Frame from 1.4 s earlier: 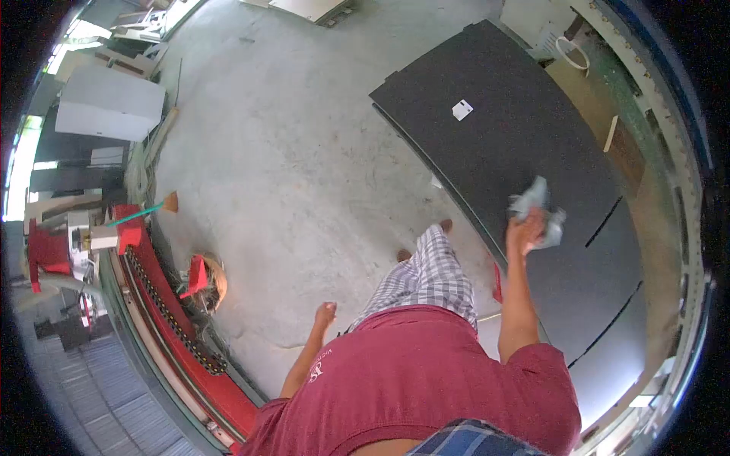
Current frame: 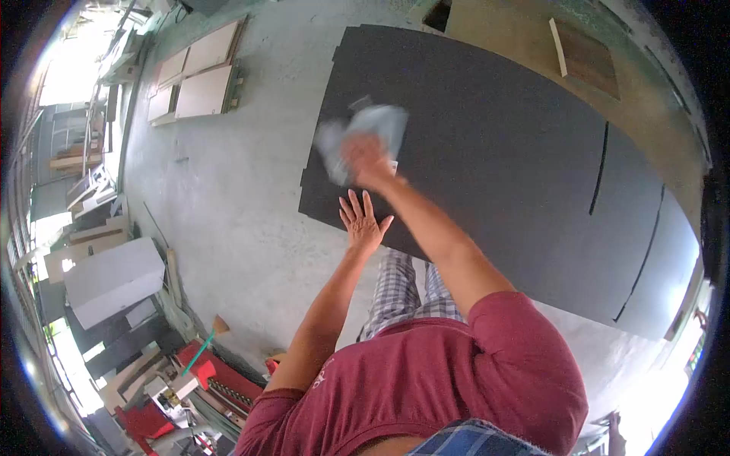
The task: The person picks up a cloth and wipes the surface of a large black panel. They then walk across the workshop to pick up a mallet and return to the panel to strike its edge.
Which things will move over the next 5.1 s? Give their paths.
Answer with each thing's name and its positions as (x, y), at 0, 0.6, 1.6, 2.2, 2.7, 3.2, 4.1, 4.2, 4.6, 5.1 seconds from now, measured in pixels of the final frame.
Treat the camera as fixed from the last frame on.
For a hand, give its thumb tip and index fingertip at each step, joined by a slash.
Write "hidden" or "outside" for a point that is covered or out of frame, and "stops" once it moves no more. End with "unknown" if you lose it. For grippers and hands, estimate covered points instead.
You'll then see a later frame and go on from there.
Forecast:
light gray cloth: (363, 136) (559, 136) (471, 68) (537, 228) (452, 226) (548, 266) (616, 186) (613, 209) (558, 267) (573, 265)
left hand: (391, 219)/(364, 192) (395, 215)/(366, 190) (394, 213)/(373, 188) (390, 221)/(370, 198) (385, 246)/(380, 223) (469, 250)/(471, 227) (544, 237)/(546, 217) (545, 238)/(546, 218) (542, 228)/(545, 210) (539, 263)/(543, 245)
right hand: (357, 169)/(346, 145) (534, 110)/(561, 117) (439, 72)/(453, 57) (516, 230)/(536, 219) (423, 238)/(437, 220) (527, 266)/(547, 261) (604, 180)/(615, 172) (601, 206)/(613, 197) (535, 275)/(554, 261) (554, 272)/(569, 259)

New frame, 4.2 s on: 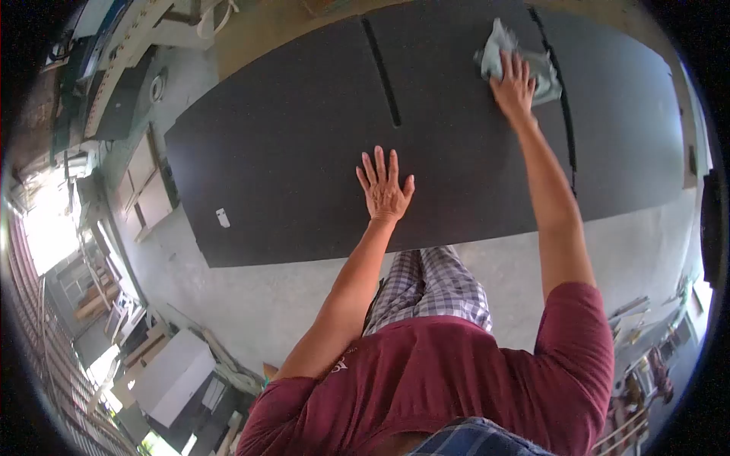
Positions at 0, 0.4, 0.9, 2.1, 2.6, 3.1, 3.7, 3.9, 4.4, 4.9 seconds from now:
light gray cloth: (517, 65) (464, 202) (492, 186) (551, 150) (512, 25) (558, 172) (568, 156) (574, 175) (566, 139) (553, 20)
left hand: (410, 176)/(392, 151) (403, 165)/(387, 142) (430, 210)/(415, 186) (480, 164)/(459, 145) (479, 164)/(458, 145) unknown
right hand: (493, 74)/(503, 50) (434, 228)/(446, 199) (466, 210)/(476, 182) (572, 169)/(557, 145) (519, 48)/(506, 25) (569, 197)/(558, 180) (561, 186)/(565, 162) (572, 206)/(570, 183) (576, 172)/(567, 150) (547, 33)/(546, 12)

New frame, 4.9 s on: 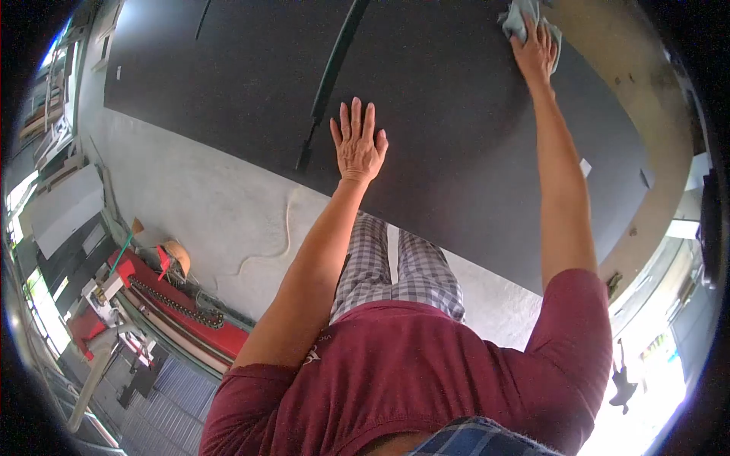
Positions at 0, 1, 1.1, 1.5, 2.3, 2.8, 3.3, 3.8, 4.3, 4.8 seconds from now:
light gray cloth: (529, 25) (570, 63) (572, 72) (471, 228) (568, 120) (507, 211) (527, 111) (531, 123) (539, 169) (564, 114)
right hand: (512, 33)/(523, 11) (550, 61)/(569, 47) (554, 77)/(575, 64) (450, 253)/(459, 230) (546, 128)/(567, 115) (478, 223)/(505, 211) (503, 127)/(521, 104) (506, 143)/(525, 120) (519, 197)/(537, 172) (550, 127)/(564, 110)

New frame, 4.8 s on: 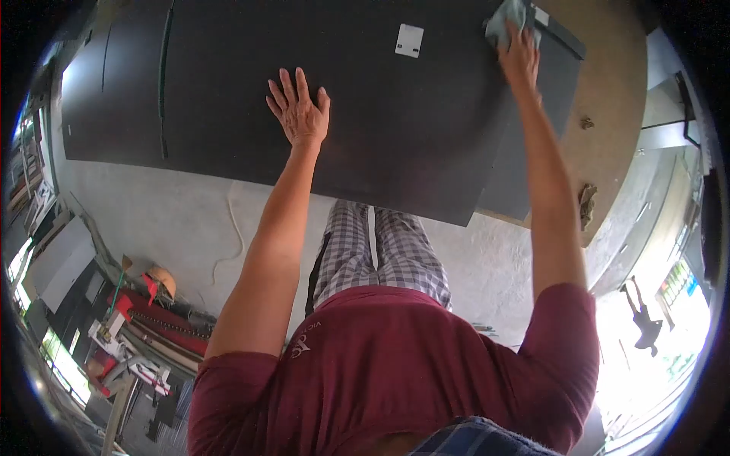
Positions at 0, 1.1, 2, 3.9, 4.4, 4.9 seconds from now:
light gray cloth: (511, 23) (499, 164) (332, 184) (162, 74) (159, 102) (140, 195)
left hand: (321, 88)/(298, 68) (320, 82)/(298, 64) (290, 301)/(293, 301) (270, 287)/(277, 287) (229, 275)/(237, 277) (138, 209)/(149, 193)
right hand: (500, 41)/(510, 19) (503, 181)/(503, 161) (350, 188)/(339, 168) (177, 80)/(174, 67) (174, 109)/(167, 101) (146, 205)/(142, 185)

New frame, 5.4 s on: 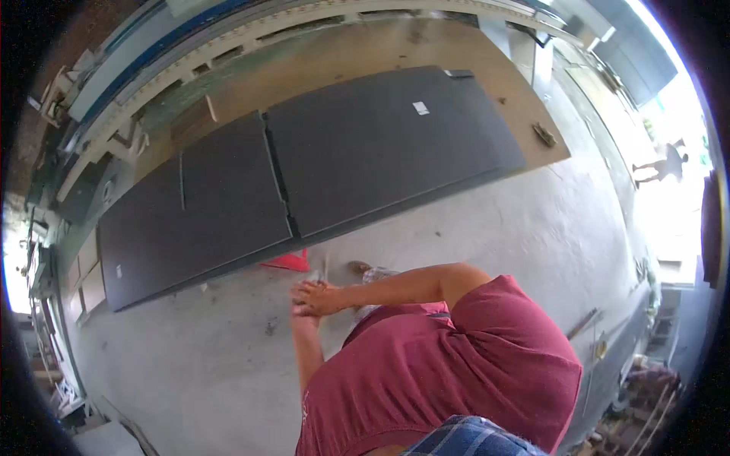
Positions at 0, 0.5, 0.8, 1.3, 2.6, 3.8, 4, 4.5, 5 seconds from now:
light gray cloth: (285, 273) (295, 270) (314, 300) (303, 261) (430, 170) (457, 153) (423, 173) (480, 147) (526, 143)
left hand: (291, 291)/(307, 282) (299, 276)/(296, 271) (297, 281)/(307, 285) (302, 277)/(294, 266) (386, 190)/(366, 175) (394, 180)/(356, 162) (392, 183)/(356, 161) (431, 174)/(405, 152) (471, 168)/(443, 150)
right hand: (299, 311)/(293, 291) (307, 248)/(291, 269) (278, 274)/(272, 278) (299, 256)/(294, 272) (442, 171)/(438, 164) (453, 172)/(450, 164) (430, 192)/(425, 184) (476, 163)/(474, 156) (526, 149)/(526, 143)

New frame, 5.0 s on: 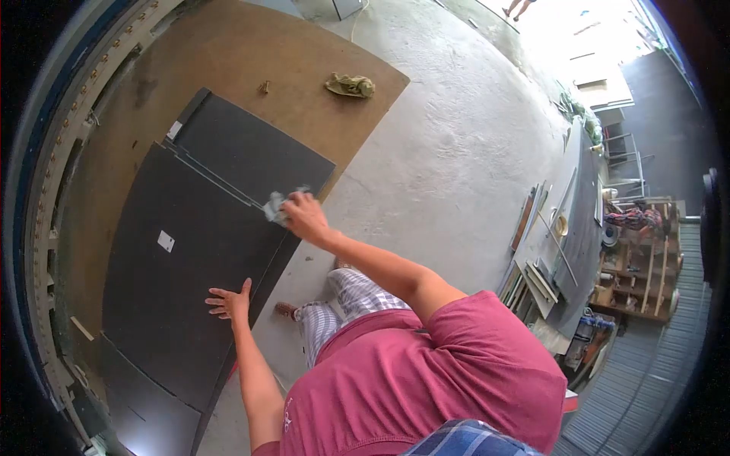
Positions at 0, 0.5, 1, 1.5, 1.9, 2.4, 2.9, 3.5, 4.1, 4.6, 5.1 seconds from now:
light gray cloth: (283, 206) (268, 209) (244, 231) (274, 229) (316, 205) (387, 147) (434, 122) (431, 118) (438, 128) (456, 86) (511, 76)
right hand: (288, 218)/(283, 208) (274, 231)/(265, 224) (256, 249)/(246, 243) (284, 249)/(273, 240) (330, 216)/(321, 205) (398, 156)/(392, 144) (442, 130)/(438, 120) (440, 129)/(435, 119) (442, 131)/(439, 119) (463, 76)/(445, 79) (530, 77)/(514, 75)

